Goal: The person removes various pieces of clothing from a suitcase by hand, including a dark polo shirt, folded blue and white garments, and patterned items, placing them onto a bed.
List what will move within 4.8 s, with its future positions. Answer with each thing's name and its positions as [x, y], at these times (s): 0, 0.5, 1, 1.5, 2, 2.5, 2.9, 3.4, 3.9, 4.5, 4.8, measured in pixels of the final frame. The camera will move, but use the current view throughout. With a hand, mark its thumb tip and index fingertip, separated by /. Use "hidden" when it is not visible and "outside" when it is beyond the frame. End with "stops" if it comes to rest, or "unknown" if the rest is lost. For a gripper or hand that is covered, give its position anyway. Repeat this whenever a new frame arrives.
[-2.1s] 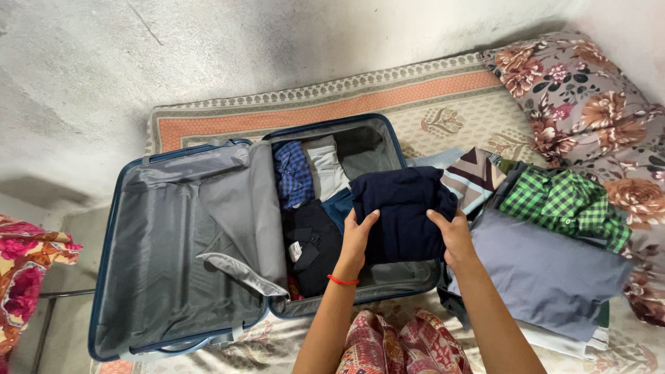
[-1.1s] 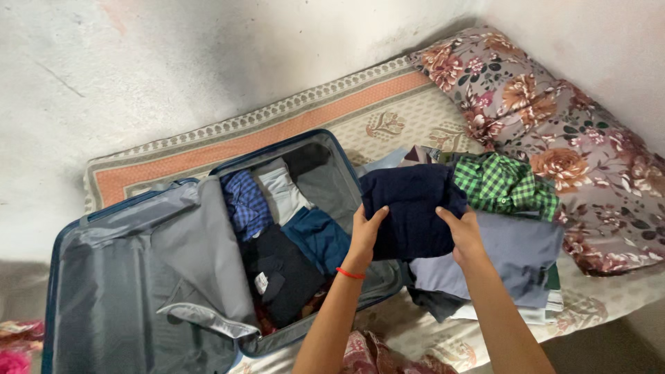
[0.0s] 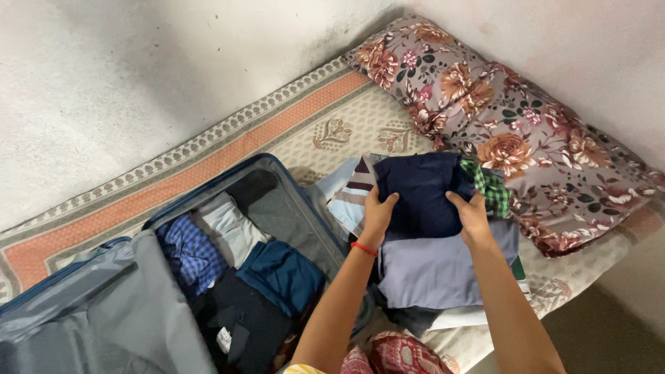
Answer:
black polo shirt: [244, 324] [244, 324] [244, 324] [244, 324] [244, 324] [244, 324] [244, 324] [244, 324] [244, 324] [244, 324] [249, 296]
left hand: [396, 194]/[390, 181] [394, 196]/[383, 182] [387, 200]/[387, 189] [376, 219]/[382, 212] [346, 239]/[355, 236] [311, 256]/[320, 252] [276, 270]/[286, 265] [245, 285]/[255, 279] [246, 292]/[253, 287] [260, 301]/[258, 296] [260, 307]/[254, 300]
right hand: [447, 194]/[452, 183] [445, 188]/[467, 169] [444, 197]/[452, 185] [433, 219]/[432, 213] [403, 239]/[401, 230] [370, 251]/[367, 243] [336, 258]/[332, 251] [302, 269]/[297, 262] [290, 282]/[287, 277] [284, 291]/[282, 280] [281, 291]/[281, 278]

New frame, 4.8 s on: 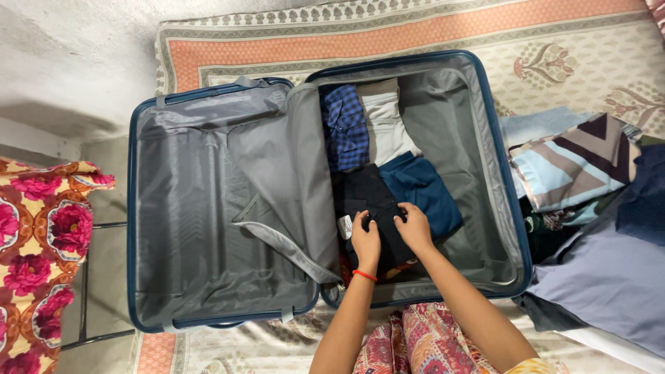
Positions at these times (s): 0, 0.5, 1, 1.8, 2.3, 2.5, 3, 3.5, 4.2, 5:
black polo shirt: [372, 208] [367, 209] [404, 194] [399, 207] [391, 210] [389, 212] [410, 219] [436, 234] [465, 247] [543, 243]
left hand: [372, 221]/[366, 211] [367, 223]/[361, 214] [361, 224]/[357, 217] [367, 229]/[367, 226] [355, 220]/[355, 219] [354, 220]/[348, 215] [367, 221]/[358, 214] [379, 231]/[370, 218] [392, 238]/[382, 219] [461, 223]/[449, 204]
right hand: [396, 216]/[400, 203] [375, 215]/[383, 210] [427, 202]/[428, 192] [458, 190]/[444, 192] [422, 201]/[427, 198] [427, 206]/[428, 203] [454, 217]/[453, 213] [488, 228]/[489, 214] [527, 241]/[522, 226] [601, 254]/[596, 240]

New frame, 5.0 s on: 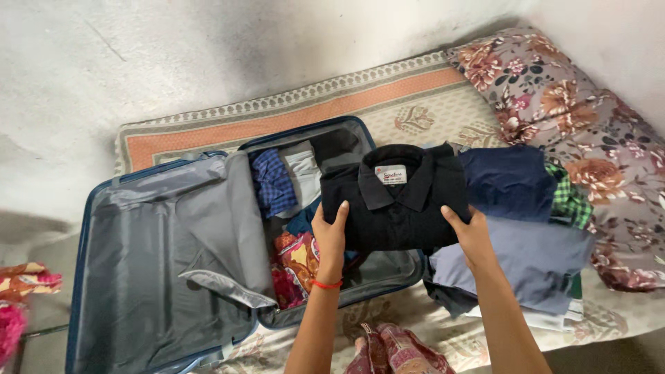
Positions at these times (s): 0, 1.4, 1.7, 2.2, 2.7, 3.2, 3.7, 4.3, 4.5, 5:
black polo shirt: [395, 202] [495, 190] [512, 186] [509, 181] [514, 180] [522, 183] stops
left hand: [345, 202]/[339, 194] [454, 168]/[446, 162] [474, 163]/[464, 153] [483, 180]/[483, 147] [492, 206]/[492, 167] [484, 204]/[488, 171] [478, 202]/[484, 171] [443, 207]/[444, 178] [427, 206]/[425, 178] [394, 213]/[391, 186]
right hand: [444, 209]/[445, 205] [552, 206]/[562, 198] [559, 203]/[558, 202] [546, 204]/[575, 189] [501, 203]/[526, 184] [503, 203]/[526, 186] [501, 204]/[516, 187] [471, 201]/[480, 184] [458, 203]/[465, 186] [425, 205]/[428, 191]

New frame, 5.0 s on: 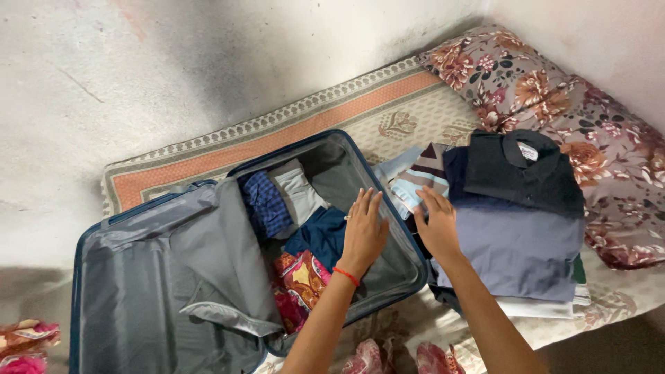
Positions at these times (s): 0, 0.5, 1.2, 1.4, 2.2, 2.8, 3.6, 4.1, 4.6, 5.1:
folded teal garment: [321, 235] [321, 235] [321, 235] [321, 235] [321, 235] [329, 231] [352, 247] [354, 264] [357, 260] [364, 250]
left hand: [385, 220]/[379, 192] [364, 226]/[353, 200] [347, 235]/[336, 214] [348, 242]/[336, 222] [341, 268]/[336, 254] [340, 256]/[335, 250] [343, 250]/[336, 246] [337, 268]/[336, 261] [342, 264]/[342, 253] [350, 257]/[345, 240]
right hand: [417, 208]/[418, 192] [386, 215]/[386, 198] [363, 228]/[361, 212] [363, 234]/[361, 218] [364, 261]/[365, 251] [359, 242]/[354, 249] [370, 266]/[370, 262] [380, 237]/[383, 248] [375, 245]/[374, 249] [386, 236]/[386, 233]

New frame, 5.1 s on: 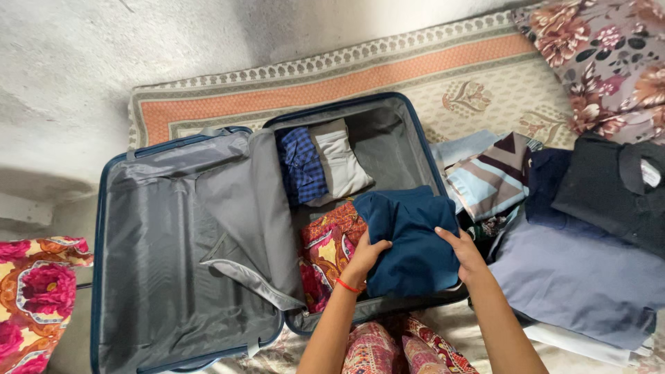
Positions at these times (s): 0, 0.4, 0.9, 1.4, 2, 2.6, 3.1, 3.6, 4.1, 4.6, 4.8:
folded teal garment: [409, 241] [423, 241] [456, 238] [498, 233] [552, 212] [547, 195] [550, 194] [557, 188] stops
left hand: [390, 243]/[386, 222] [400, 245]/[397, 228] [430, 241]/[428, 221] [481, 233]/[481, 214] [544, 212]/[543, 189] [528, 190]/[506, 164] [523, 185]/[513, 163] [524, 182]/[531, 175] [497, 201]/[502, 199] [447, 211]/[453, 209] [430, 213]/[436, 211]
right hand: [438, 230]/[436, 226] [456, 232]/[452, 222] [499, 232]/[494, 222] [557, 235]/[550, 226] [623, 218]/[614, 210] [594, 205]/[622, 193] [606, 209]/[636, 196] [601, 220]/[619, 208] [559, 233]/[571, 219] [511, 234]/[521, 219] [491, 232]/[498, 218]

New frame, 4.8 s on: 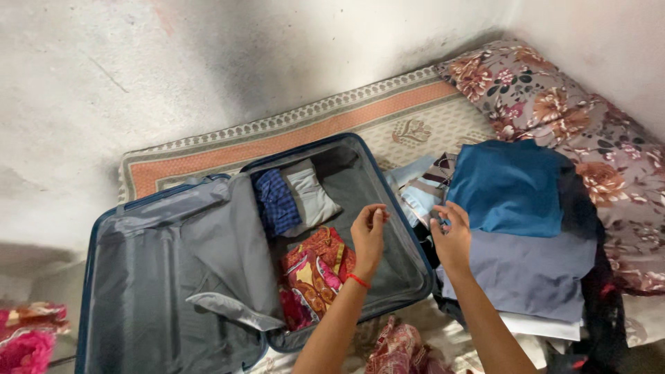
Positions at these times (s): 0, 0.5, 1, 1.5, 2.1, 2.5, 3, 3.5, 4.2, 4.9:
folded pink and yellow floral cloth: [310, 286] [310, 286] [310, 286] [314, 270] [318, 272] [335, 260] [346, 268] [348, 261] [354, 253] [371, 251]
left hand: [379, 210]/[384, 208] [343, 218]/[347, 215] [325, 236]/[330, 233] [322, 264]/[316, 261] [322, 270]/[308, 263] [320, 268]/[305, 261] [326, 271]/[314, 274] [319, 261]/[321, 263] [321, 250]/[321, 251] [332, 249]/[336, 251]
right hand: [433, 220]/[436, 208] [394, 221]/[395, 209] [368, 242]/[368, 230] [346, 264]/[346, 254] [331, 273]/[337, 263] [358, 253]/[360, 250] [361, 261]/[364, 257] [367, 255]/[368, 250] [380, 247]/[379, 241] [400, 247]/[398, 239]

